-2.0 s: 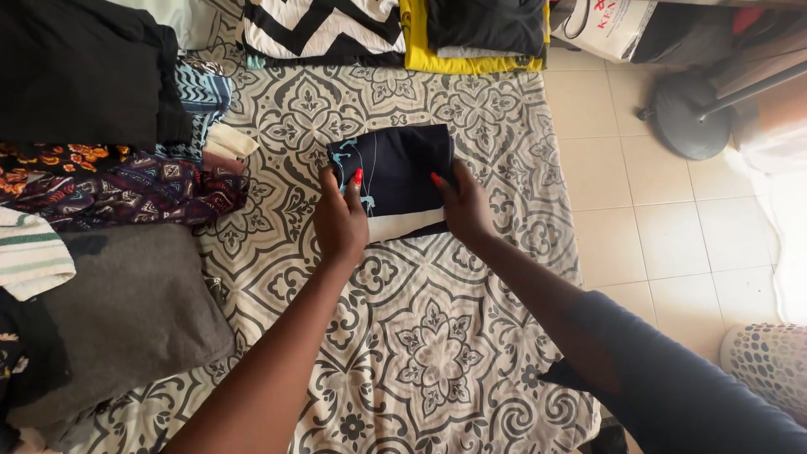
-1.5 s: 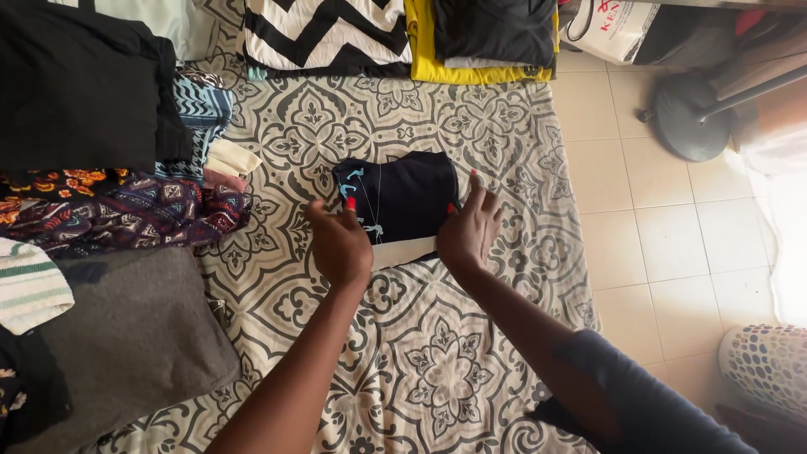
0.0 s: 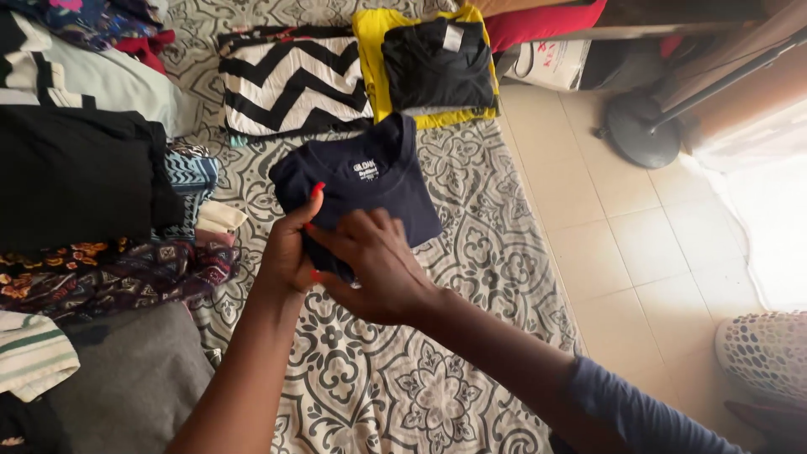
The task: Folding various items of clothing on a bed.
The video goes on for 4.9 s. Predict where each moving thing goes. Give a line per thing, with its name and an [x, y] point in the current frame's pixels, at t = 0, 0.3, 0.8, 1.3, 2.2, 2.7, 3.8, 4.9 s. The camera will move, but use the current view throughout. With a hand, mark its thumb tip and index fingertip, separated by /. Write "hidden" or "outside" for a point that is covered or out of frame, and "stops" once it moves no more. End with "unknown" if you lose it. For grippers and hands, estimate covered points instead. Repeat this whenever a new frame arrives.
navy blue T-shirt: [359, 192] [374, 227] [431, 157] [439, 68] [446, 78] stops
left hand: [312, 191]/[330, 193] [286, 190]/[339, 183] [402, 161]/[398, 159] [411, 67]/[384, 55] [331, 121]/[324, 95] [77, 306]/[77, 278] outside unknown
right hand: [321, 290]/[319, 226] [436, 202]/[435, 185] [481, 146]/[472, 131] [479, 85]/[476, 60] [439, 103]/[429, 86] [240, 202]/[222, 199] outside unknown

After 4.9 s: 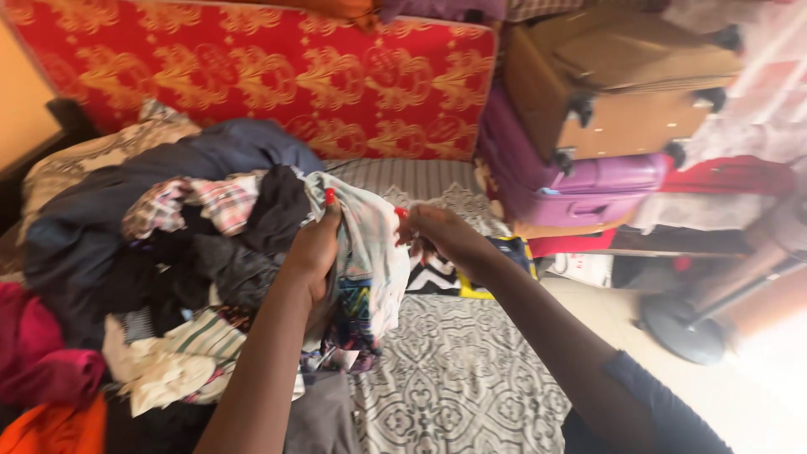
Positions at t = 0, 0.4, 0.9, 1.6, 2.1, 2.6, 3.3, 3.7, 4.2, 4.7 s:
multicolored geometric-print leggings: [363, 267] [516, 288] [703, 368] [583, 379] [554, 428] [537, 420] [506, 402] [527, 410] [526, 421] [536, 427]
left hand: [332, 203]/[354, 223] [436, 189]/[451, 216] [589, 258]/[585, 239] [486, 286]/[483, 286] [445, 262]/[455, 269] [471, 300]/[487, 308] [396, 328]/[404, 323] [416, 359]/[411, 365] [446, 344]/[443, 342] [449, 344]/[464, 347]
right hand: [409, 218]/[402, 235] [534, 256]/[520, 249] [610, 199]/[593, 207] [551, 251]/[544, 253] [508, 314]/[502, 295] [511, 320]/[508, 302] [524, 307]/[509, 306] [554, 276]/[537, 275] [540, 359]/[521, 353] [524, 386]/[516, 363]

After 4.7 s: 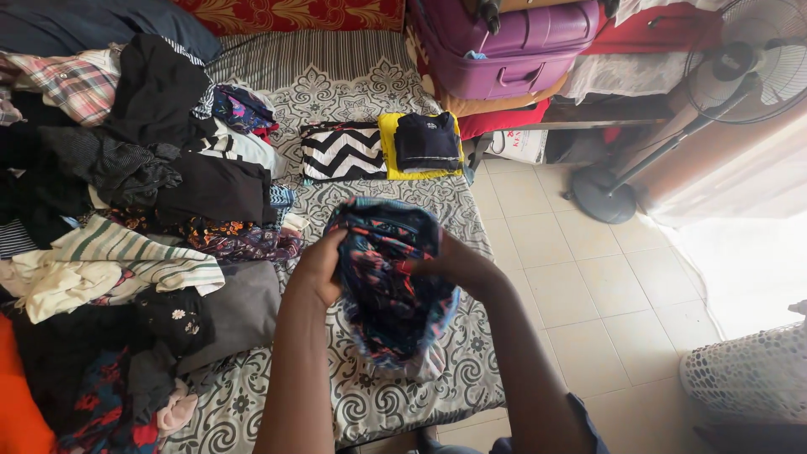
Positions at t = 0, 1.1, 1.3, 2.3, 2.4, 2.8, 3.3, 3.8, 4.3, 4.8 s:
multicolored geometric-print leggings: [393, 284] [365, 243] [362, 255] [348, 261] [344, 263] [351, 263] [346, 252] [342, 231] [334, 221] [330, 241]
left hand: [347, 229]/[364, 232] [338, 217]/[333, 186] [318, 238]/[314, 238] [284, 210]/[304, 207] [286, 202]/[308, 201] [334, 255]/[309, 261] [300, 208]/[315, 199] [299, 177]/[313, 189] [304, 171]/[324, 169] [318, 206]/[318, 208]
right hand: [408, 258]/[406, 239] [408, 177]/[393, 178] [399, 173]/[382, 173] [371, 243]/[370, 206] [369, 256]/[375, 224] [397, 199]/[382, 195] [382, 212]/[379, 192] [380, 193]/[395, 170] [325, 210]/[317, 206] [356, 163]/[352, 166]

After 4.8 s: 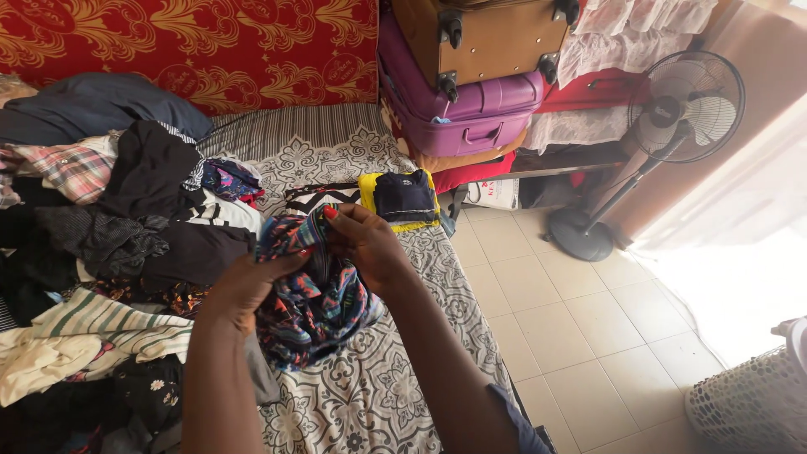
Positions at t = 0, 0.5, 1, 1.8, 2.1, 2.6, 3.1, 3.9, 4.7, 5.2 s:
multicolored geometric-print leggings: [315, 290] [302, 290] [323, 272] [317, 260] [302, 270] [311, 267] [327, 271] [361, 280] [335, 277] [333, 297]
left hand: [303, 258]/[303, 260] [243, 223]/[266, 215] [285, 247]/[296, 254] [298, 243]/[307, 239] [245, 244]/[269, 230] [248, 227]/[267, 228] [345, 232]/[327, 230] [301, 216]/[317, 220] [274, 211]/[278, 215] [288, 190]/[288, 196]
right hand: [337, 216]/[333, 218] [337, 259]/[334, 257] [375, 210]/[357, 200] [362, 202]/[344, 198] [346, 238]/[350, 214] [349, 213]/[349, 214] [393, 167]/[392, 170] [406, 197]/[395, 203] [375, 199]/[362, 203] [335, 255]/[346, 182]

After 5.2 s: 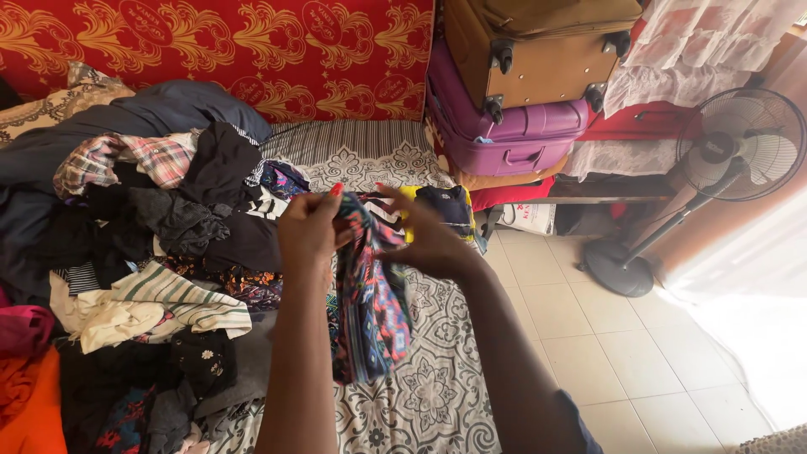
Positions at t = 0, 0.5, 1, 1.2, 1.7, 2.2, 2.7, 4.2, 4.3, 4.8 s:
multicolored geometric-print leggings: [368, 293] [398, 232] [375, 258] [385, 269] [388, 288] [373, 272] [368, 256] [390, 277] [389, 274] [398, 234]
left hand: [335, 193]/[335, 198] [326, 246]/[346, 260] [344, 232]/[348, 230] [375, 233]/[388, 228] [338, 206]/[357, 202] [361, 204]/[370, 193] [318, 156]/[320, 144] [384, 162]/[402, 159] [375, 153]/[393, 149] [346, 252]/[347, 251]
right hand: [373, 252]/[387, 188] [435, 158]/[416, 163] [425, 201]/[416, 211] [418, 183]/[391, 200] [424, 218]/[402, 209] [410, 182]/[394, 180] [457, 146]/[443, 135] [385, 148]/[372, 142] [387, 137]/[372, 131] [461, 51]/[439, 47]

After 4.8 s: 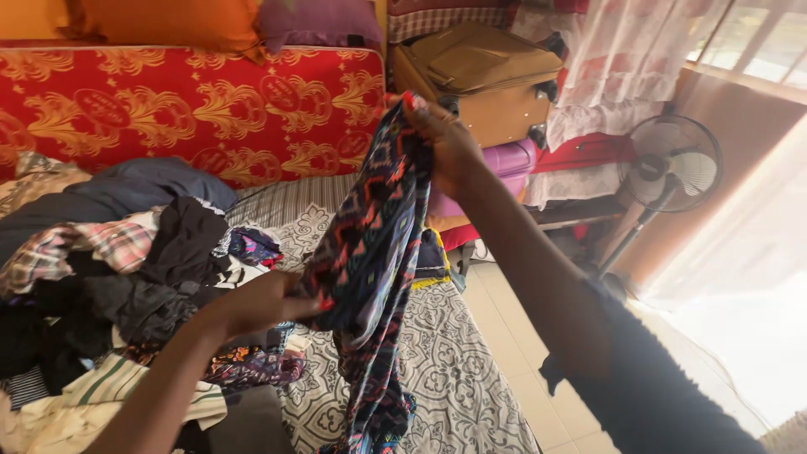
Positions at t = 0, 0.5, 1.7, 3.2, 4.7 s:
multicolored geometric-print leggings: [372, 277] [367, 278] [348, 243] [333, 253] [343, 260]
left hand: [322, 301]/[324, 299] [266, 226]/[261, 193] [204, 83]/[209, 80] [181, 116]/[186, 150] [189, 123]/[224, 143]
right hand: [411, 103]/[391, 101] [476, 108]/[463, 108] [439, 96]/[450, 86] [432, 94]/[423, 106] [437, 125]/[430, 130]

